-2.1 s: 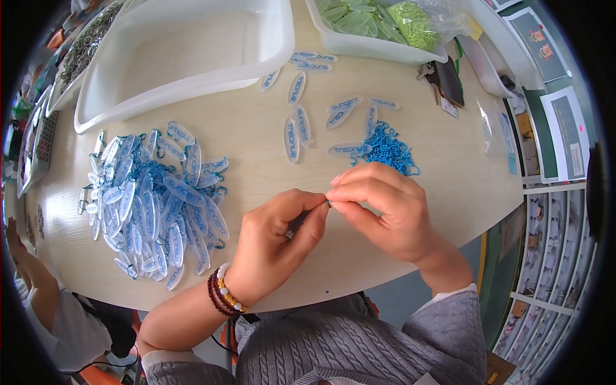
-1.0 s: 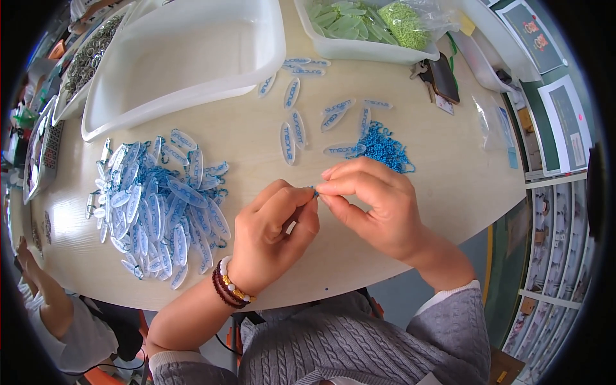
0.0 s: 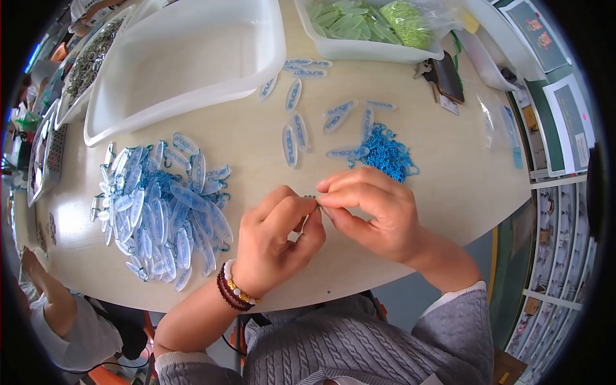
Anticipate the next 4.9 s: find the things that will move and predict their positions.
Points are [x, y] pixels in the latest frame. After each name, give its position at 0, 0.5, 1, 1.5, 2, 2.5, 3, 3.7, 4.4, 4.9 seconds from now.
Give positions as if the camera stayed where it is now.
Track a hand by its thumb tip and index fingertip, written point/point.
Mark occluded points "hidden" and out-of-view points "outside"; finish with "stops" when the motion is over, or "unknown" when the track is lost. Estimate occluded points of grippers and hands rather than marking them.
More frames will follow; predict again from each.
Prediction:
clear oval tag with blue bead chain: [308, 206] [310, 205] [310, 197] [307, 193] [308, 222] hidden hidden hidden hidden hidden
clear oval tag with blue lettering: [290, 146] [290, 146] [290, 146] [290, 146] [290, 146] [290, 146] [300, 163] [316, 192] [335, 207] [348, 226]
blue bead chain: hidden hidden hidden hidden hidden hidden hidden [369, 172] [374, 181] [389, 166]
left hand: [312, 218]/[314, 210] [312, 224]/[311, 211] [308, 217]/[311, 200] [308, 209]/[311, 199] [317, 228]/[313, 222] [153, 210]/[152, 186] [281, 143]/[265, 136] [323, 194]/[326, 182] [340, 221]/[350, 192] [348, 236]/[366, 232]
right hand: [332, 210]/[327, 201] [324, 215]/[322, 198] [326, 209]/[323, 193] [323, 202]/[323, 192] [336, 215]/[330, 208] [376, 157]/[377, 155] [392, 167]/[391, 162] [394, 154]/[387, 157] [382, 166]/[368, 175] [400, 147]/[390, 156]

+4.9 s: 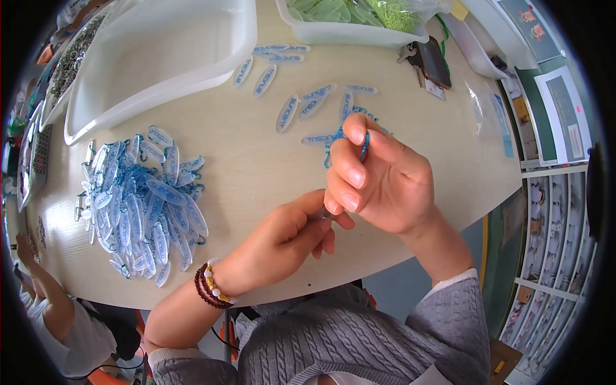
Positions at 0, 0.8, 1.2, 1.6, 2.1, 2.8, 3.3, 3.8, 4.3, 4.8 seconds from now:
clear oval tag with blue lettering: [325, 216] [331, 214] [315, 196] hidden hidden hidden hidden [283, 205] [286, 210] hidden
blue bead chain: [364, 149] [345, 187] [317, 191] [305, 180] [319, 174] [318, 192] [317, 188] [315, 183] [304, 190] [326, 219]
left hand: [325, 226]/[345, 221] [329, 225]/[347, 209] [317, 203]/[333, 182] [293, 184]/[313, 200] [314, 200]/[332, 210] [312, 199]/[331, 206] [313, 199]/[328, 204] [310, 196]/[317, 193] [294, 202]/[296, 199] [293, 234]/[300, 242]
right hand: [376, 129]/[364, 138] [366, 161]/[347, 166] [324, 183]/[317, 178] [307, 174]/[293, 202] [329, 160]/[310, 139] [334, 199]/[327, 184] [334, 196]/[332, 185] [332, 187]/[325, 175] [317, 191]/[319, 183] [350, 198]/[334, 187]

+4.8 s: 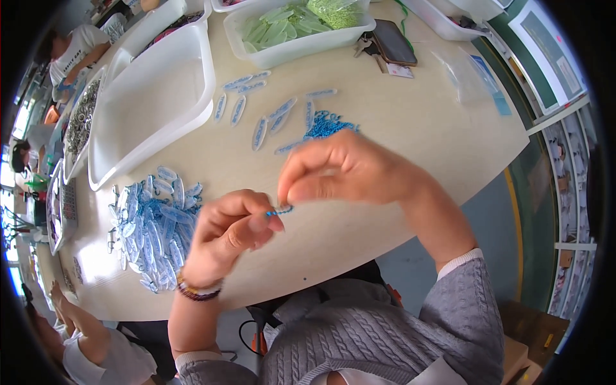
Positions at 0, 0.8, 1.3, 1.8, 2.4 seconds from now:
clear oval tag with blue lettering: [291, 147] [299, 150] [273, 178] [294, 199] [296, 201]
blue bead chain: hidden hidden [311, 132] [294, 162] [297, 162]
left hand: [253, 225]/[261, 232] [289, 156]/[288, 142] [274, 184]/[270, 173] [296, 207]/[305, 188] [298, 208]/[310, 212]
right hand: [294, 190]/[287, 185] [334, 138]/[337, 132] [321, 114]/[322, 121] [310, 116]/[302, 140] [312, 116]/[305, 143]

